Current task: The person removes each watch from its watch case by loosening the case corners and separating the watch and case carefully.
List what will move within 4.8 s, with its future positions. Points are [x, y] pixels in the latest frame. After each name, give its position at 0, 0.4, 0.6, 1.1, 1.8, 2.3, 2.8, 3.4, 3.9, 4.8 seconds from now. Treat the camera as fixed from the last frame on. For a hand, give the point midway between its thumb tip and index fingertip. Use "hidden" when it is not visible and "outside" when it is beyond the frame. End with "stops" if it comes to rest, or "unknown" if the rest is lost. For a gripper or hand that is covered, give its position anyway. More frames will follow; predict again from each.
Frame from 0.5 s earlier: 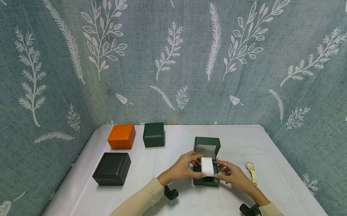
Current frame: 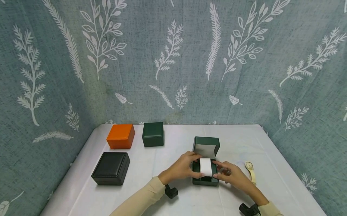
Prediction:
green watch box: [206, 162] [206, 162] [206, 162] [206, 162] [206, 162] [206, 162] [206, 162] [206, 161] [210, 154] [229, 138]
white watch cushion: [206, 167] [206, 169] [206, 170] [205, 170] [205, 170] [205, 170] [205, 170] [205, 170] [210, 163] [229, 147]
left hand: [199, 165] [199, 167] [199, 167] [199, 168] [193, 164] [190, 165] [190, 167] [191, 168] [196, 160] [216, 146]
right hand: [209, 167] [208, 167] [209, 167] [208, 167] [210, 165] [211, 169] [211, 171] [210, 173] [214, 165] [233, 148]

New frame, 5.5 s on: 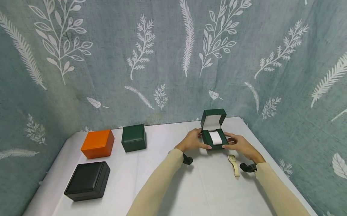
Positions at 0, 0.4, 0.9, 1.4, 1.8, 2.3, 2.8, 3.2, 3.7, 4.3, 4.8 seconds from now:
left hand: [203, 139] [204, 137] [204, 136] [203, 136] [204, 136] [196, 140] [189, 147] [186, 156] [181, 166] [162, 163] [128, 156]
right hand: [218, 139] [219, 139] [220, 138] [220, 138] [221, 138] [224, 139] [213, 145] [199, 155] [193, 163] [183, 166] [160, 165]

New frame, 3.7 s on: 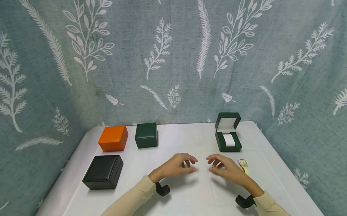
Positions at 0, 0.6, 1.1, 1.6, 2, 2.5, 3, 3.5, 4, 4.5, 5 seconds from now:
left hand: [192, 165] [173, 161] [142, 151] [106, 145] [87, 150] [81, 165] [84, 169] [85, 168] [87, 168] [87, 168] [90, 167]
right hand: [203, 163] [193, 165] [171, 163] [152, 165] [142, 171] [126, 183] [117, 181] [111, 182] [111, 179] [110, 179] [114, 175]

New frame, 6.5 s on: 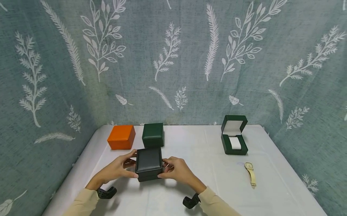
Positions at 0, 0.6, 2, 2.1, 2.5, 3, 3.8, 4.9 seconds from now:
black watch box: [149, 164] [164, 163] [190, 166] [192, 166] [194, 169] stops
left hand: [134, 160] [149, 159] [175, 162] [177, 162] [179, 164] [179, 165] [181, 168] [180, 169]
right hand: [155, 167] [170, 167] [194, 172] [196, 172] [198, 174] [198, 176] [197, 165] [195, 167]

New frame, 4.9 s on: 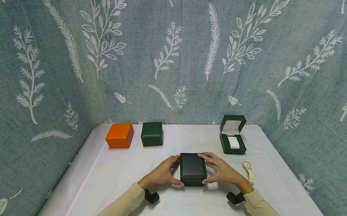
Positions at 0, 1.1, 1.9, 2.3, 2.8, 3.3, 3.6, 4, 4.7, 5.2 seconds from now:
right hand: [195, 166] [195, 161] [195, 156] [195, 154] [195, 151] [198, 149] [198, 147] [198, 148] [201, 156] [197, 164]

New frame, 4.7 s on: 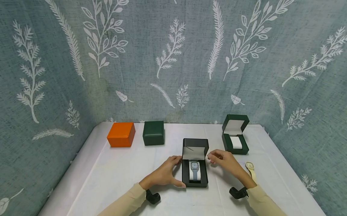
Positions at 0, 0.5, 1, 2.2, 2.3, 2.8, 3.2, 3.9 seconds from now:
right hand: [203, 156] [199, 164] [199, 167] stops

